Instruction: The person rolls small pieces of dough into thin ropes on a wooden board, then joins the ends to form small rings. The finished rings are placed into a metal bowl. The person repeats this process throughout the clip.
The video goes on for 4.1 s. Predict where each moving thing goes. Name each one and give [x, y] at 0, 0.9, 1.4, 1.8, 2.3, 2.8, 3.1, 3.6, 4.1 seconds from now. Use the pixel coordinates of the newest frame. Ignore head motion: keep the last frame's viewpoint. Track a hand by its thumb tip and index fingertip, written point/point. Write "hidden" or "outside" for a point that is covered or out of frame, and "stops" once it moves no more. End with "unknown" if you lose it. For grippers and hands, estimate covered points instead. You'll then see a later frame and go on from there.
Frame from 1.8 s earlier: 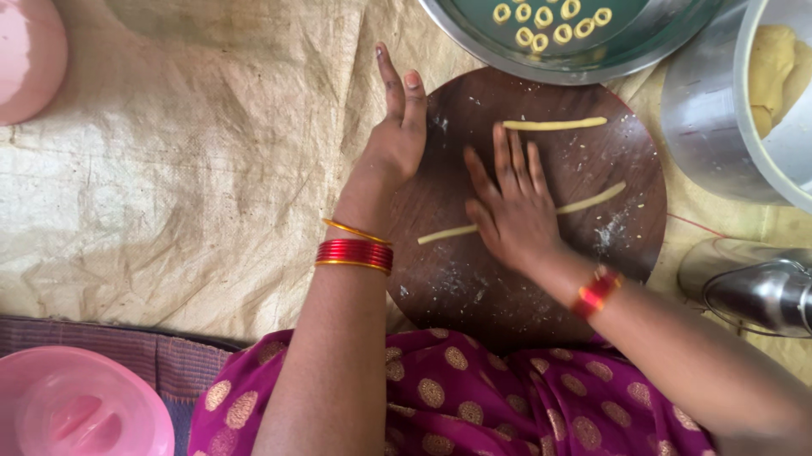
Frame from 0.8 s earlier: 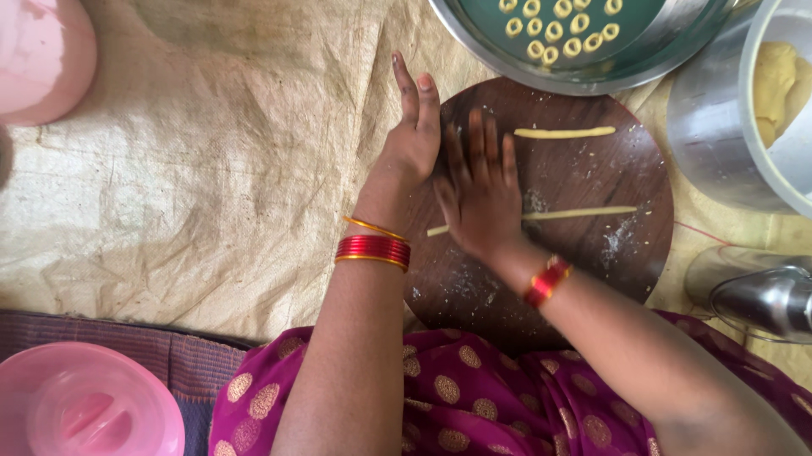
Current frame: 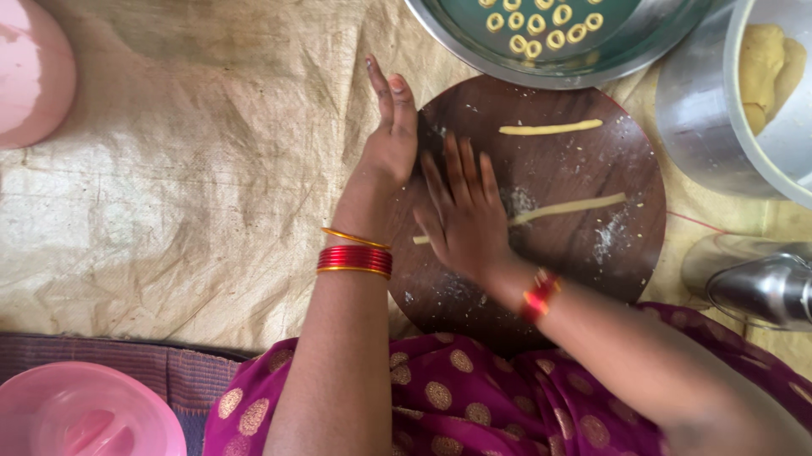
long thin dough rope: [520, 218] [517, 204] [524, 188] [524, 188] [492, 203] [478, 201] [475, 200] [494, 193] [507, 185]
left hand: [394, 79]/[367, 56] [399, 81]/[367, 58] [431, 117]/[397, 88] [680, 167]/[615, 159] [448, 212]/[448, 201] [451, 215]/[459, 203] [451, 207]/[460, 204] [485, 216]/[477, 204] [490, 209]/[490, 208]
right hand: [419, 209]/[432, 155] [520, 180]/[529, 121] [635, 265]/[617, 237] [625, 220]/[653, 157] [558, 184]/[549, 170] [509, 200]/[506, 196] [506, 206]/[504, 196] [494, 225]/[493, 209] [520, 194]/[518, 181]

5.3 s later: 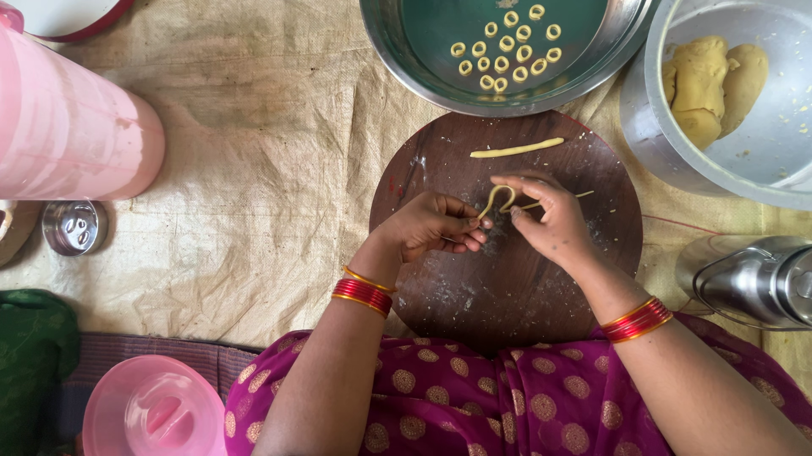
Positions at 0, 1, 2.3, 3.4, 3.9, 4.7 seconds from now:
left hand: [474, 227]/[484, 225] [476, 220]/[484, 227] [481, 199]/[482, 197] [481, 223]/[485, 209] [471, 220]/[477, 211] [470, 221]/[461, 212]
right hand: [510, 210]/[497, 178] [494, 222]/[484, 209] [488, 217]/[493, 207] [493, 228]/[488, 226] [498, 227]/[494, 207] [503, 207]/[502, 200]

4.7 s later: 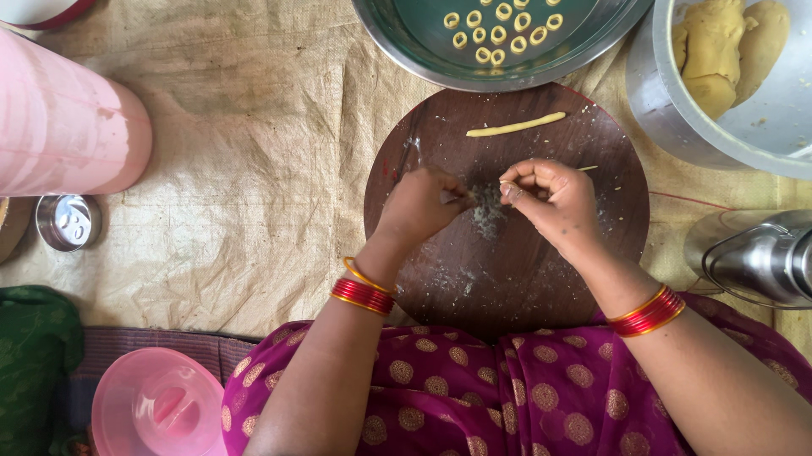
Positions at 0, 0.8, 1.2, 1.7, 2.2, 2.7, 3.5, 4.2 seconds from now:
long thin dough rope: [533, 187] [526, 191] [526, 192] [529, 189] [525, 188] [518, 196] [497, 190] [500, 204]
left hand: [470, 206]/[461, 196] [485, 198]/[483, 201] [478, 211]/[477, 210] [474, 232]/[474, 230] [480, 202]/[483, 202] [478, 178]/[485, 174] [486, 185]/[491, 178] [484, 197]/[492, 187]
right hand: [505, 190]/[504, 182] [489, 207]/[487, 187] [484, 222]/[474, 172] [485, 238]/[459, 177] [502, 205]/[498, 183] [495, 199]/[497, 185] [496, 201]/[487, 193] [501, 203]/[490, 205]

